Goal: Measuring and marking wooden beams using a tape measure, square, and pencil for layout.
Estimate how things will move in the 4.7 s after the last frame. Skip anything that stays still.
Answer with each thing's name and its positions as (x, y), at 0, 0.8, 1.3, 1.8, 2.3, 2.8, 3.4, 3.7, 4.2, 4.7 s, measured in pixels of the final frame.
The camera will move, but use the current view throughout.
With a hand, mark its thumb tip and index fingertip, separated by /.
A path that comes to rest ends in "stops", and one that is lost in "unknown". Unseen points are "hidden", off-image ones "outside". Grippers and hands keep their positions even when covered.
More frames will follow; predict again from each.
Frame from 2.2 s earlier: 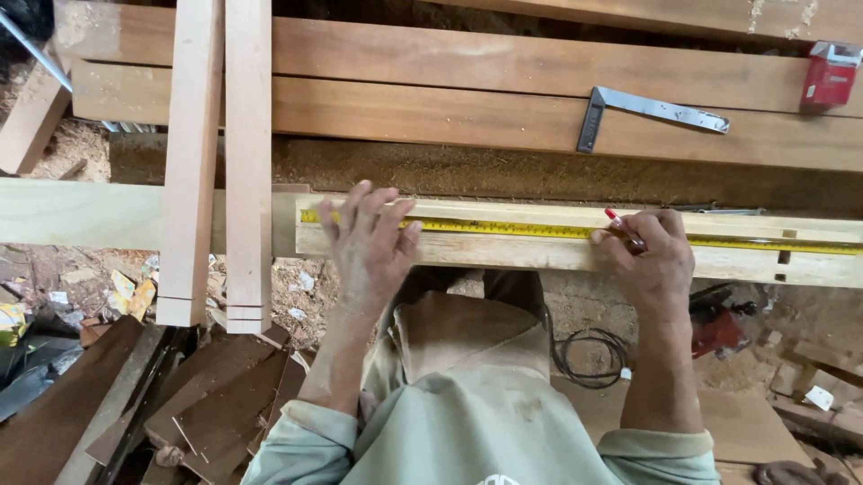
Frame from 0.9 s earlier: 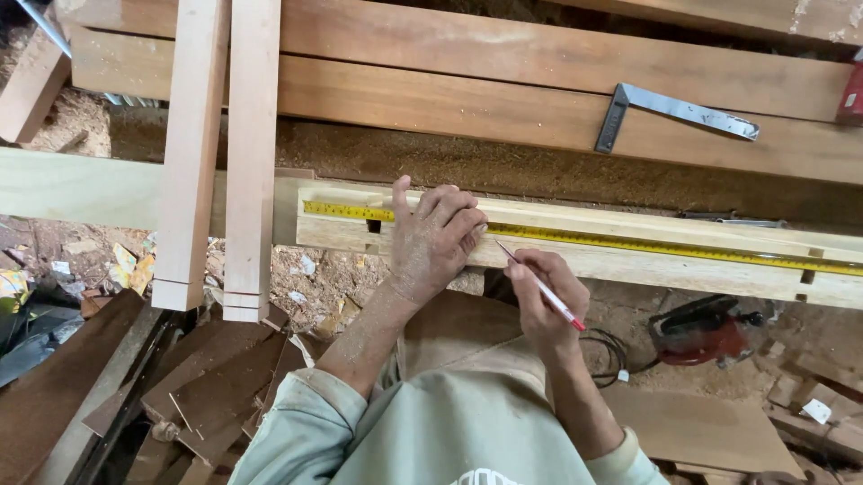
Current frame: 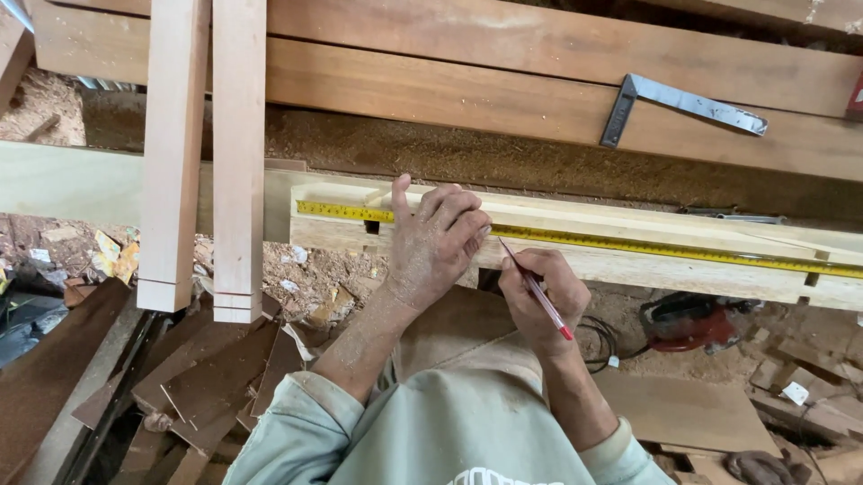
yellow measuring tape blade: (580, 238) (574, 237) (574, 236) (574, 237) (574, 237) (574, 236) (577, 237) (586, 235) (602, 65) (532, 32)
red-capped pen: (537, 290) (534, 289) (535, 288) (535, 289) (534, 289) (534, 288) (540, 291) (559, 296) (654, 355) (719, 362)
left hand: (490, 222)/(484, 221) (492, 222)/(485, 221) (492, 221)/(485, 220) (491, 222)/(485, 219) (488, 222)/(486, 220) (489, 222)/(485, 220) (491, 224)/(485, 222) (491, 221)/(482, 220) (451, 69)/(447, 78) (609, 109)/(579, 79)
right hand: (509, 258)/(517, 257) (506, 258)/(515, 257) (507, 258)/(515, 258) (508, 257)/(516, 257) (506, 256)/(516, 257) (507, 258)/(516, 259) (510, 260)/(520, 261) (527, 263)/(538, 263) (662, 321)/(617, 314) (723, 320)/(691, 306)

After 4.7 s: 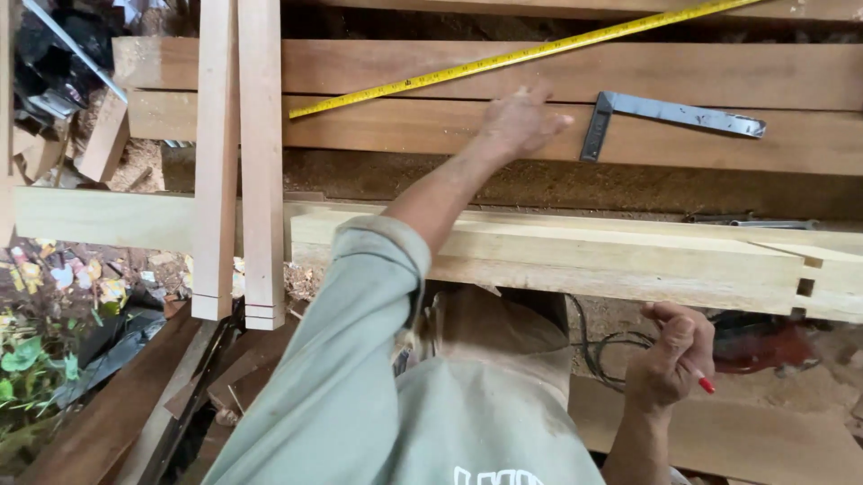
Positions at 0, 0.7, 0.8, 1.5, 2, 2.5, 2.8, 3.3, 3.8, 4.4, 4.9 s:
red-capped pen: (688, 364) (722, 386) (712, 383) (537, 342) (532, 347) (497, 300) (494, 286) stops
metal try square: (654, 110) (651, 70) (623, 58) (540, 261) (520, 279) (456, 228) (454, 209) stops
left hand: (578, 118)/(553, 92) (577, 107)/(571, 109) (581, 107)/(565, 107) (449, 339)/(463, 333) (435, 352)/(451, 354) (424, 319)/(430, 243) (427, 302)/(448, 235) (430, 297)/(451, 242) stops
right hand: (688, 320)/(663, 307) (716, 333)/(693, 326) (700, 332)/(681, 320) (502, 332)/(501, 309) (490, 342)/(496, 325) (457, 298)/(463, 287) (449, 284)/(454, 277) stops

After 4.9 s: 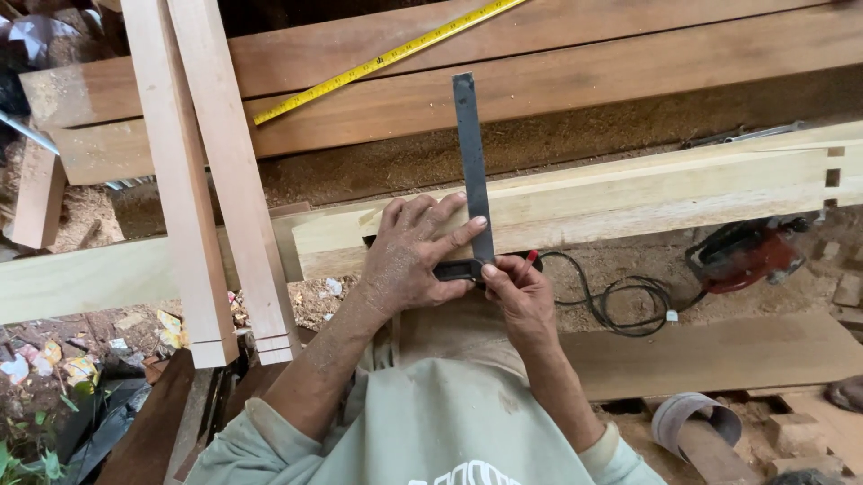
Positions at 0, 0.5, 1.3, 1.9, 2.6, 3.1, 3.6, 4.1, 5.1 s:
red-capped pen: (529, 261) (527, 263) (529, 260) (527, 260) (560, 263) (532, 248) (539, 245) (531, 242) (535, 269)
right hand: (484, 268)/(486, 261) (485, 266)/(486, 261) (483, 267)/(484, 261) (482, 267)/(483, 261) (572, 242)/(532, 248) (510, 231)/(521, 222) (525, 229)/(532, 221) (515, 226)/(521, 217) (513, 253)/(513, 246)

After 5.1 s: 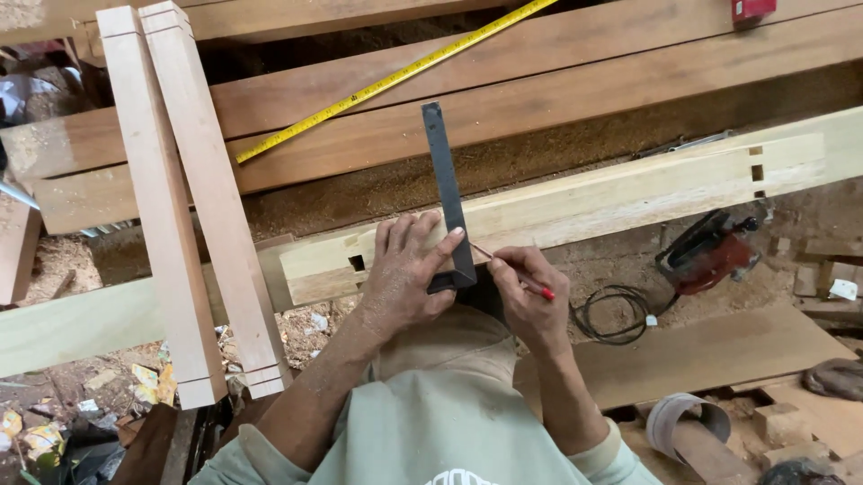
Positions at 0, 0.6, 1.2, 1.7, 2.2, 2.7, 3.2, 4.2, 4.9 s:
red-capped pen: (515, 272) (514, 279) (521, 263) (502, 251) (508, 263) (516, 291) (523, 330) (542, 321) (559, 321)
metal try square: (452, 207) (454, 208) (453, 209) (452, 210) (451, 209) (450, 208) (469, 217) (476, 117) (464, 114)
left hand: (451, 291)/(461, 233) (451, 291)/(462, 233) (451, 290)/(462, 232) (449, 292)/(462, 231) (450, 291)/(461, 232) (444, 297)/(456, 235) (446, 290)/(444, 271) (416, 156)/(429, 145) (278, 183)/(230, 154)
right hand: (494, 259)/(493, 253) (493, 271)/(492, 266) (504, 243)/(506, 236) (481, 238)/(484, 232) (487, 255)/(489, 249) (490, 279)/(488, 273) (520, 324)/(518, 338) (529, 321)/(522, 322) (558, 316)/(558, 317)

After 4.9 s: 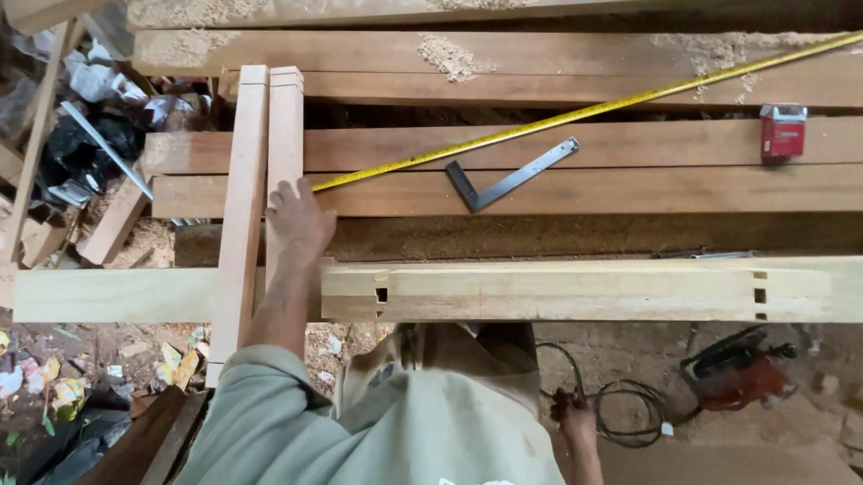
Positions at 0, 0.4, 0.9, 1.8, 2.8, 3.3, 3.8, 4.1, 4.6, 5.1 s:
red-capped pen: (564, 400) (557, 393) (532, 386) (544, 379) (548, 356) stops
short pinkish wooden beam: (285, 209) (289, 227) (280, 233) (480, 295) stops
left hand: (337, 214)/(306, 184) (310, 230)/(265, 209) (327, 208)/(290, 187) (495, 244)/(494, 245) (467, 228)/(492, 234) (471, 235)/(494, 237) stops
right hand: (563, 395)/(563, 396) (550, 389)/(561, 411) (501, 370)/(504, 372) (513, 370)/(521, 345) (523, 351)/(528, 326) stops

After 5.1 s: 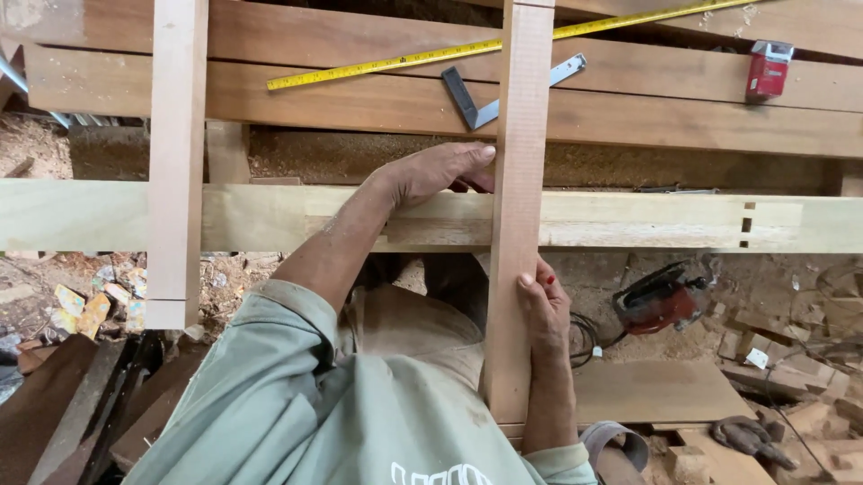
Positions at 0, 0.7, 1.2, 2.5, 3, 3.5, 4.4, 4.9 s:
red-capped pen: (549, 279) (547, 277) (542, 275) (601, 259) (568, 238) (570, 242) (469, 249) (524, 261)
short pinkish wooden beam: (518, 210) (517, 208) (513, 207) (516, 204) (510, 203) (510, 203) (462, 136) (139, 41)
left hand: (495, 147)/(508, 154) (509, 163)/(512, 149) (509, 185)/(500, 149) (517, 186)/(506, 147) (516, 188)/(504, 145) (518, 188)/(506, 147) (497, 169)/(444, 108) (184, 67)/(107, 33)
right hand: (525, 275)/(529, 249) (523, 272)/(530, 245) (521, 271)/(528, 244) (624, 238)/(577, 226) (558, 207)/(544, 217) (556, 207)/(542, 220) (452, 255)/(485, 222) (498, 259)/(505, 243)

